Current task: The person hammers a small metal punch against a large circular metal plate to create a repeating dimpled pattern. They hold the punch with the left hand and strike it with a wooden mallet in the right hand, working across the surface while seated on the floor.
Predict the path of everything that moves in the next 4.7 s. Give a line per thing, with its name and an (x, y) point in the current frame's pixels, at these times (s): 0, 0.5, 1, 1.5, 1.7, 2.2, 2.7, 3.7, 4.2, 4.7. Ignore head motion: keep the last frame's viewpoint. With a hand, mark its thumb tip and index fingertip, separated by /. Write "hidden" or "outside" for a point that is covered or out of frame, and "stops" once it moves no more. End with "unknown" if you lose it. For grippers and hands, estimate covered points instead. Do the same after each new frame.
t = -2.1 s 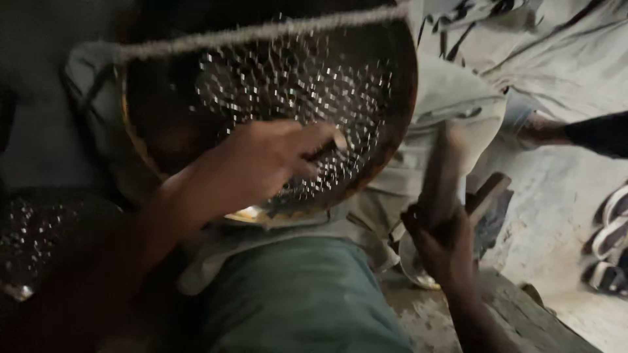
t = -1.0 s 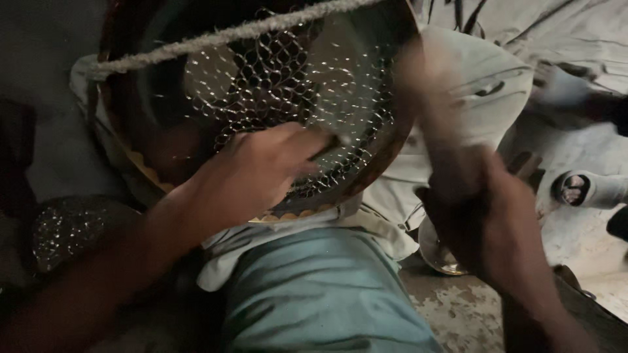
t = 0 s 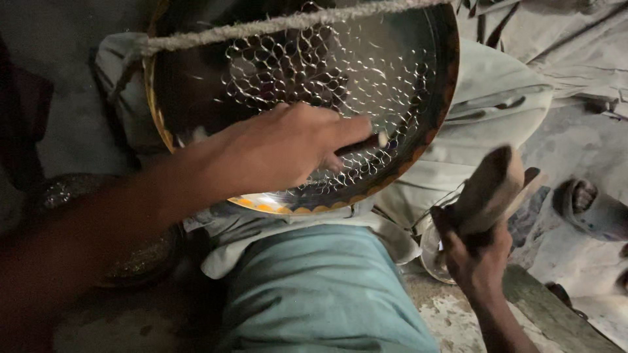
wooden mallet stick: (481, 201) (467, 199) (421, 134) (457, 114) (505, 145) (457, 229) (499, 171) (357, 120) (401, 89) (462, 152)
small metal punch: (361, 144) (365, 161) (280, 157) (301, 145) (334, 145) (350, 189) (340, 140) (290, 141) (266, 141) (329, 144)
left hand: (323, 145)/(373, 131) (334, 153)/(367, 149) (300, 154)/(282, 131) (309, 160)/(303, 128) (322, 150)/(340, 132) (360, 221)/(360, 176) (317, 157)/(325, 136) (277, 164)/(257, 163) (288, 156)/(264, 126) (300, 170)/(320, 143)
right hand: (444, 223)/(469, 202) (454, 205)/(494, 177) (479, 152)/(456, 97) (476, 157)/(506, 80) (492, 171)/(494, 130) (427, 236)/(444, 210) (466, 205)/(516, 166) (405, 135)/(319, 52) (439, 105)/(406, 27) (450, 185)/(453, 141)

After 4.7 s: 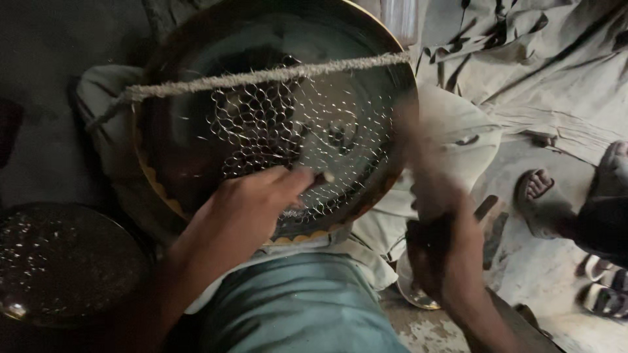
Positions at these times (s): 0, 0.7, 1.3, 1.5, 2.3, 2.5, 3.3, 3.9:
wooden mallet stick: (432, 191) (447, 187) (409, 151) (398, 146) (313, 156) (370, 140) (424, 176) (442, 204)
small metal punch: (316, 181) (269, 166) (286, 156) (267, 161) hidden hidden (307, 177) (260, 166)
left hand: (289, 205)/(308, 181) (282, 187)/(274, 154) (270, 175)/(281, 143) (269, 177)/(263, 151) (260, 195)/(235, 195) (262, 196)/(237, 190) (289, 186)/(305, 175) (273, 182)/(260, 147)
right hand: (422, 220)/(424, 182) (412, 217)/(447, 187) (425, 164)/(414, 120) (407, 150)/(387, 108) (319, 160)/(265, 96) (335, 159)/(289, 112) (426, 213)/(423, 169) (424, 230)/(446, 207)

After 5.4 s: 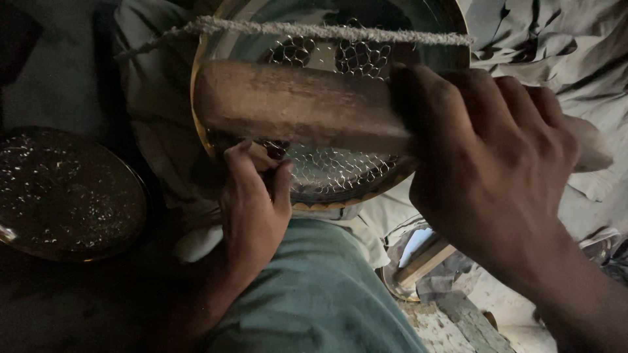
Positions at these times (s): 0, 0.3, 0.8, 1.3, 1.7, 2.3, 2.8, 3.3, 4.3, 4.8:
wooden mallet stick: (392, 116) (342, 107) (430, 122) (421, 216) (399, 236) (463, 139) (428, 96) (381, 114) (399, 164) (365, 99)
small metal punch: (261, 157) (259, 164) (294, 150) (346, 175) (352, 199) (279, 145) (284, 144) (271, 156) stops
left hand: (291, 167)/(255, 143) (289, 169)/(256, 152) (306, 171)/(294, 134) (330, 191)/(343, 171) (331, 208)/(340, 192) (295, 169)/(277, 146) (299, 165)/(285, 130) (292, 168)/(273, 150) (281, 186)/(262, 195) (298, 175)/(271, 161)
right hand: (431, 115)/(415, 83) (398, 110)/(380, 59) (450, 154)/(451, 92) (432, 233)/(438, 200) (397, 248)/(422, 226) (456, 156)/(490, 121) (429, 128)/(443, 81) (432, 126)/(418, 74) (421, 174)/(402, 128) (430, 139)/(429, 77)

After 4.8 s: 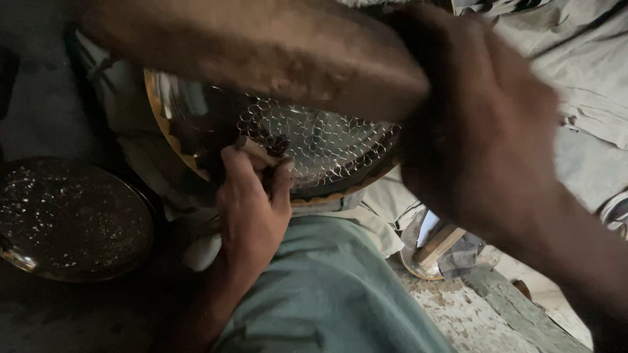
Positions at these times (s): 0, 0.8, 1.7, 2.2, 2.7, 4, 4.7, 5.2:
wooden mallet stick: (343, 69) (465, 166) (458, 193) (445, 201) (462, 204) (442, 141) (342, 80) (429, 103)
small metal punch: (259, 154) (325, 145) (340, 152) (348, 167) (350, 162) (292, 144) (262, 158) (302, 139)
left hand: (292, 165)/(261, 156) (321, 170)/(318, 144) (335, 177)/(345, 144) (334, 175)/(348, 159) (338, 178)/(348, 157) (311, 158)/(287, 138) (298, 162)/(262, 150) (319, 161)/(301, 129)
right hand: (425, 102)/(411, 28) (456, 200)/(482, 157) (450, 218)/(471, 183) (440, 212)/(455, 189) (444, 224)/(473, 190) (463, 145)/(440, 112) (412, 82)/(377, 12) (473, 123)/(462, 75)

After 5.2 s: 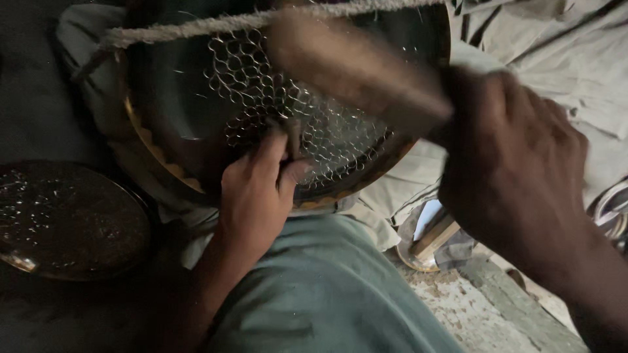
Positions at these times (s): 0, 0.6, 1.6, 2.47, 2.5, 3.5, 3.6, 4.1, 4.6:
wooden mallet stick: (422, 103) (441, 196) (489, 184) (412, 124) (411, 120) (418, 109) (412, 89) (489, 136) (455, 133)
small metal punch: (293, 140) (344, 162) (360, 167) (288, 147) (288, 146) (284, 150) (287, 140) (340, 141) hidden
left hand: (312, 162)/(292, 129) (326, 208)/(335, 165) (330, 172)/(357, 158) (307, 159)/(287, 133) (306, 160)/(284, 137) (311, 164)/(286, 151) (313, 160)/(290, 139) (323, 158)/(334, 140) (330, 195)/(336, 168)
right hand: (467, 124)/(456, 74) (446, 214)/(452, 178) (440, 203)/(477, 184) (463, 143)/(442, 84) (464, 146)/(437, 87) (455, 116)/(423, 69) (456, 112)/(439, 71) (471, 169)/(507, 129) (425, 152)/(449, 132)

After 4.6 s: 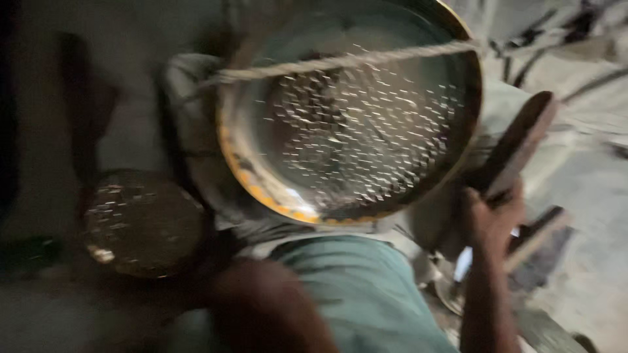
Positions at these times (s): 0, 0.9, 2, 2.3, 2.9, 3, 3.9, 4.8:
wooden mallet stick: (500, 172) (487, 173) (535, 197) (523, 214) (493, 185) (539, 162) (445, 140) (477, 112)
small metal punch: hidden hidden (383, 164) (404, 175) (387, 167) (378, 162) (318, 192) (344, 162)
left hand: (376, 214)/(383, 190) (394, 257)/(401, 240) (379, 190)/(390, 157) (367, 172)/(412, 165) (371, 173)/(398, 163) (354, 171)/(385, 151) (338, 181)/(320, 167) (357, 181)/(349, 151)
right hand: (468, 189)/(494, 170) (462, 186)/(496, 173) (489, 222)/(517, 205) (495, 226)/(530, 206) (505, 197)/(523, 164) (506, 183)/(550, 145) (457, 117)/(416, 71) (501, 132)/(502, 70)

